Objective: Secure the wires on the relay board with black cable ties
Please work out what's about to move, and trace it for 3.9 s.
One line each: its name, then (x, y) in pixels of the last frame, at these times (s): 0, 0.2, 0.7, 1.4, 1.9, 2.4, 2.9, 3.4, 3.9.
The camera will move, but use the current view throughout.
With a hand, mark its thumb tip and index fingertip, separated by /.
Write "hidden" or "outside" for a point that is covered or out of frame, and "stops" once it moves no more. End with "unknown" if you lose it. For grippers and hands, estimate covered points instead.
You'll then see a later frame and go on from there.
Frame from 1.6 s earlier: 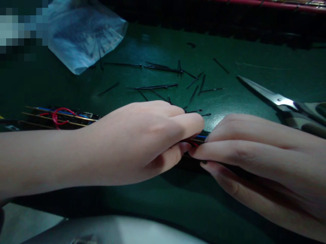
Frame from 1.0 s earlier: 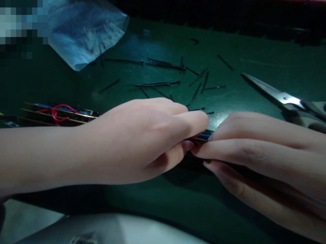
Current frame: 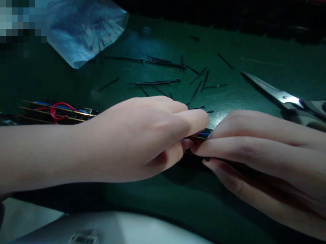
left hand: (178, 137)/(184, 141) (180, 137)/(185, 141) (180, 138)/(184, 141) (179, 139)/(185, 141) (179, 137)/(184, 142) (179, 140)/(187, 141) (177, 138)/(188, 139) (179, 134)/(194, 137) (180, 136)/(195, 136)
right hand: (214, 163)/(197, 161) (214, 161)/(195, 159) (213, 159)/(202, 162) (212, 159)/(203, 165) (215, 162)/(196, 161) (213, 160)/(196, 157) (213, 162)/(196, 157) (209, 160)/(190, 151) (208, 158)/(188, 150)

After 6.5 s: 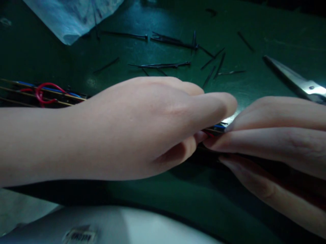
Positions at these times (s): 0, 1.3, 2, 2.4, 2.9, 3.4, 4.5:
left hand: (189, 126)/(207, 128) (189, 128)/(198, 132) (190, 132)/(202, 130) (189, 134)/(202, 132) (190, 133)/(204, 130) (189, 127)/(205, 129) (187, 128)/(195, 134)
right hand: (227, 159)/(209, 149) (230, 157)/(214, 154) (228, 158)/(210, 148) (227, 156)/(210, 148) (233, 161)/(213, 151) (224, 156)/(211, 151) (228, 158)/(208, 153)

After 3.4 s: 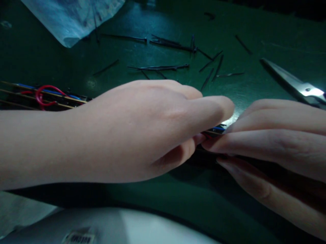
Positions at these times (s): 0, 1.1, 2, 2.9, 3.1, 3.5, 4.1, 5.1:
left hand: (188, 129)/(204, 130) (186, 129)/(194, 135) (187, 130)/(195, 136) (187, 136)/(196, 137) (188, 133)/(199, 135) (189, 133)/(204, 134) (191, 142)/(202, 136) (193, 130)/(197, 135)
right hand: (222, 158)/(209, 152) (226, 159)/(207, 154) (232, 157)/(208, 156) (228, 159)/(208, 155) (227, 158)/(208, 154) (225, 159)/(209, 148) unknown

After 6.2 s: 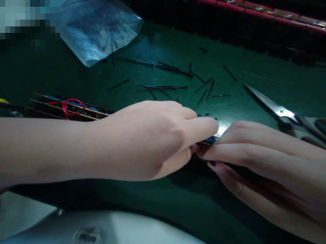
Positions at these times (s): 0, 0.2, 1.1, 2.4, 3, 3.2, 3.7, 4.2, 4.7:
left hand: (188, 144)/(193, 145) (190, 145)/(194, 145) (188, 136)/(193, 139) (203, 131)/(209, 127) (188, 130)/(203, 127) (186, 133)/(206, 129) (190, 131)/(204, 126) (194, 131)/(210, 134) (193, 131)/(208, 137)
right hand: (219, 168)/(201, 162) (218, 168)/(202, 164) (222, 159)/(206, 156) (213, 148)/(203, 146) (214, 144)/(206, 147) (216, 144)/(206, 148) (216, 143)/(206, 147) (215, 142)/(209, 148) (214, 144)/(207, 144)

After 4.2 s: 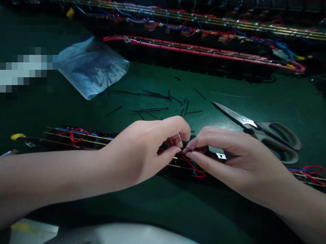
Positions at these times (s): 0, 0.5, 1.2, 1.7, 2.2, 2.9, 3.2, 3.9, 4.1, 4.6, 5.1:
left hand: (172, 143)/(182, 145) (171, 143)/(181, 147) (173, 143)/(182, 150) (171, 143)/(186, 154) (174, 143)/(182, 149) (175, 146)/(179, 152) (176, 148)/(179, 152) (174, 148)/(176, 151) (174, 147)/(177, 150) (173, 141)/(178, 148) (173, 143)/(178, 147)
right hand: (188, 150)/(184, 156) (187, 152)/(183, 152) (188, 151)/(182, 154) (184, 150)/(188, 156) (190, 149)/(187, 152) (192, 150)/(196, 158) (191, 152)/(195, 160) (192, 149)/(195, 153) (187, 152)/(187, 155) (188, 154)/(185, 157) (189, 155)/(186, 160)

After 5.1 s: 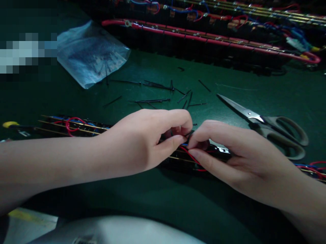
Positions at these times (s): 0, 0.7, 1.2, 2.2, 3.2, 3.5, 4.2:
black cable tie: (188, 136) (188, 136) (191, 142) (186, 144) stops
left hand: (176, 136)/(181, 140) (177, 135)/(182, 141) (176, 139)/(182, 143) (180, 144)/(178, 149) (179, 144)/(179, 149) (179, 144)/(178, 150) (178, 143)/(176, 150)

